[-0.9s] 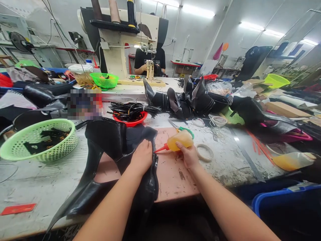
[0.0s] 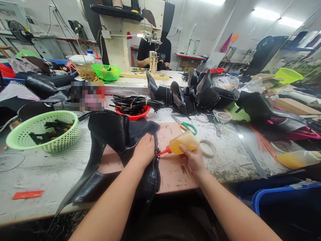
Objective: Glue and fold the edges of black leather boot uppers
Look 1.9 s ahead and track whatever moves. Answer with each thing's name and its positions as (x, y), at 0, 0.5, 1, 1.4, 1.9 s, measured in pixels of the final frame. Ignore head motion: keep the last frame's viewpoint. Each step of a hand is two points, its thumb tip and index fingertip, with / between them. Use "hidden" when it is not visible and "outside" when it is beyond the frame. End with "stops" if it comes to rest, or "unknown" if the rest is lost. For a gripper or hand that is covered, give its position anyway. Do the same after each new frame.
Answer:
glue squeeze bottle with red nozzle: (182, 143) (183, 151) (187, 161) (187, 163) (221, 139)
right hand: (180, 145)/(182, 142) (181, 153)/(181, 149) (185, 166)/(185, 159) (185, 168)/(186, 159) (217, 140)/(219, 131)

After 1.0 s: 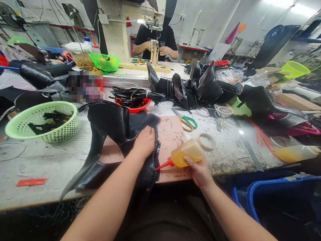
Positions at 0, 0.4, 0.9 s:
glue squeeze bottle with red nozzle: (186, 153) (186, 155) (221, 132)
right hand: (184, 157)/(184, 152) (184, 159)/(185, 152) (217, 132)/(220, 124)

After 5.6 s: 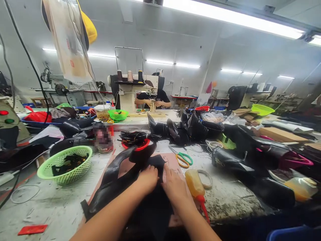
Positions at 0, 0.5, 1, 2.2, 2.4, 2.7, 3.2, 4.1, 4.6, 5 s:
glue squeeze bottle with red nozzle: (195, 185) (195, 185) (195, 185) (197, 154) (187, 151) (183, 152) (182, 153) (183, 155) (182, 157) (183, 162)
black leather boot upper: (133, 187) (140, 186) (129, 190) (136, 179) (136, 182) stops
left hand: (158, 178)/(158, 174) (136, 222)/(154, 227) (156, 179)/(160, 174) (161, 171)/(164, 163) (163, 174)/(164, 164) (164, 174)/(163, 163) (164, 173)/(162, 163) (160, 169)/(164, 164) (161, 170)/(163, 164) (161, 173)/(163, 163)
right hand: (165, 184)/(163, 166) (158, 175)/(156, 167) (157, 181)/(155, 181) (201, 154)/(197, 154) (186, 153)/(188, 151) (181, 154)/(184, 152) (181, 155)/(184, 153) (181, 158)/(185, 155) (180, 160)/(183, 157) (181, 165)/(185, 160)

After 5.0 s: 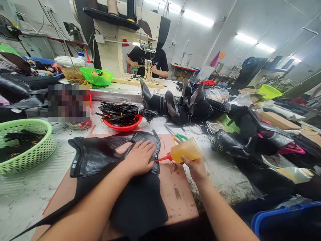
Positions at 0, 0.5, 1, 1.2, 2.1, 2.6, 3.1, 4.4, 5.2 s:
glue squeeze bottle with red nozzle: (185, 152) (190, 164) (192, 171) (193, 174) (196, 192) (205, 208) (222, 221) (260, 226) (238, 208)
black leather boot upper: (119, 174) (121, 172) (120, 174) (119, 175) (119, 176) (119, 173) (120, 171) hidden (92, 199)
left hand: (153, 160)/(155, 148) (152, 185)/(156, 149) (153, 189)/(157, 151) (152, 198)/(156, 157) (153, 201)/(157, 157) (154, 200)/(157, 157) (149, 202)/(152, 169) unknown
right hand: (181, 156)/(185, 147) (186, 169)/(189, 158) (188, 177)/(191, 163) (190, 180)/(192, 166) (193, 200)/(194, 185) (202, 218)/(199, 200) (230, 229)/(215, 210) (259, 221)/(239, 208) (241, 205)/(222, 192)

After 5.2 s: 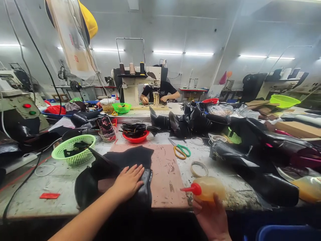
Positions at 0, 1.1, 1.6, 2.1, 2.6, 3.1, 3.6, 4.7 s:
glue squeeze bottle with red nozzle: (208, 189) (171, 142) (170, 142) (169, 146) (171, 150) (168, 151) (171, 158) (178, 175)
black leather boot upper: (115, 177) (119, 172) (120, 173) (120, 174) stops
left hand: (142, 181)/(145, 171) (149, 171)/(151, 162) stops
right hand: (215, 191)/(206, 185) (168, 141)/(171, 142) (167, 142)/(171, 142) (166, 145)/(170, 145) (167, 150)/(170, 150) (165, 151)/(168, 151) (166, 159)/(171, 157) (174, 178)/(178, 174)

